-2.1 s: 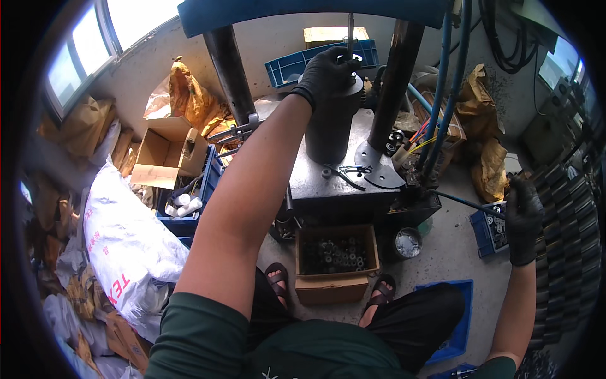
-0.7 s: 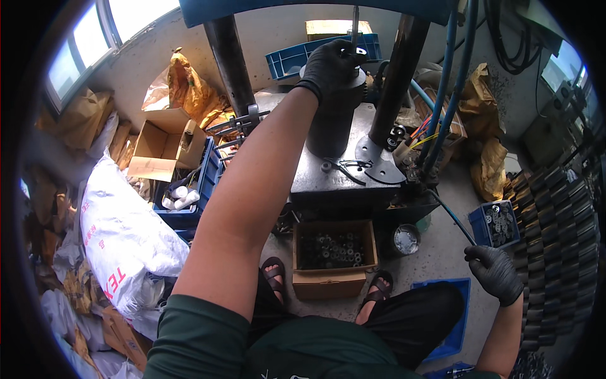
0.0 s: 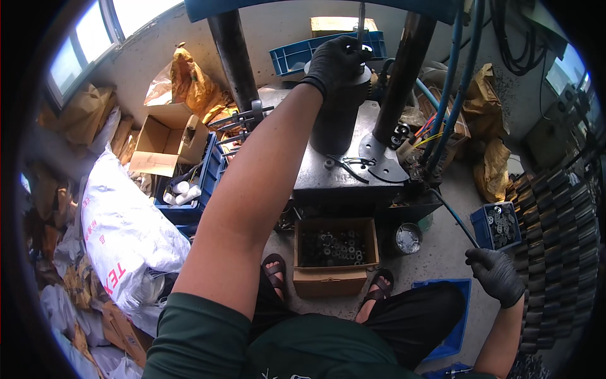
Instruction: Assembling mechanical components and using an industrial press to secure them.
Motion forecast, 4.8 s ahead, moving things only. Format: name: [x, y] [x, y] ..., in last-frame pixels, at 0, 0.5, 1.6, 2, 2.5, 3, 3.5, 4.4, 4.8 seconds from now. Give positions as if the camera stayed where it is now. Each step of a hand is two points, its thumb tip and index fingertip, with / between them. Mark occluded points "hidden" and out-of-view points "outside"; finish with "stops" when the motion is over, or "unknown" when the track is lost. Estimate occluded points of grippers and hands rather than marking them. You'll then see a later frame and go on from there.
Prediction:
press lever with ball knob: [458, 221] [459, 217] [474, 202] [473, 218] stops
steel shaft with rotor: [361, 47] [362, 47] [396, 164] [376, 247] [359, 243] [337, 212] [338, 225] [494, 305] [500, 372]
left hand: [372, 55]/[359, 51] [372, 54]/[360, 51] [376, 177]/[392, 150] [357, 248]/[393, 235] [360, 231]/[368, 218] [343, 214]/[345, 198] [329, 230]/[338, 212] [325, 242]/[342, 232] [321, 258]/[340, 251]
right hand: [475, 264]/[471, 254] [482, 255]/[477, 246] [505, 190]/[507, 182] [401, 220]/[380, 218] [374, 213]/[351, 214] [385, 223]/[376, 216] [342, 229]/[343, 215] [488, 306]/[496, 300] [497, 368]/[502, 367]

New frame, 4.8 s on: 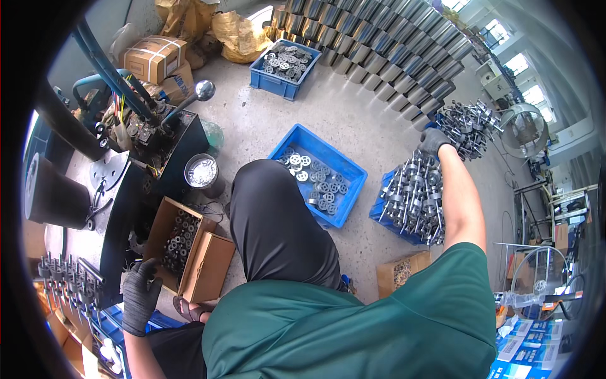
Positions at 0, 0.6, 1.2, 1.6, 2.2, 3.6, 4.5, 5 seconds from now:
steel shaft with rotor: [46, 270] [46, 270] [46, 270] [46, 270] [44, 274] hidden hidden [142, 242]
left hand: [156, 283]/[153, 263] [154, 298]/[148, 279] [116, 270]/[105, 256] [53, 291]/[48, 280] [47, 272]/[43, 266] [164, 277]/[167, 269] [165, 277]/[170, 268] [149, 270]/[148, 253]
right hand: [417, 149]/[421, 142] [404, 153]/[404, 149] [338, 124]/[336, 121] [192, 202]/[188, 198] [187, 207]/[185, 205] [96, 216]/[96, 209] [38, 151]/[40, 139] [76, 175]/[74, 165]

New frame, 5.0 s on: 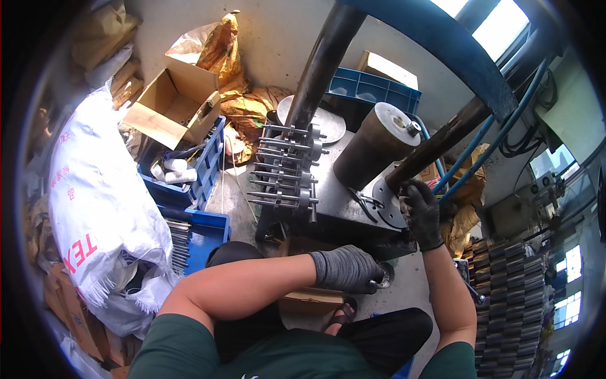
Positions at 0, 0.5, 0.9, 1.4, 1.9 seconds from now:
steel shaft with rotor: [381, 278] [386, 251] [391, 248] [440, 111] [429, 113]
left hand: [361, 289]/[367, 281] [379, 255]/[384, 236] [373, 263]/[378, 235] [419, 114]/[415, 98] [408, 120]/[411, 105]
right hand: [406, 191]/[407, 181] [388, 246]/[369, 240] [391, 238]/[373, 234] [379, 240]/[367, 239] [364, 277]/[350, 268]

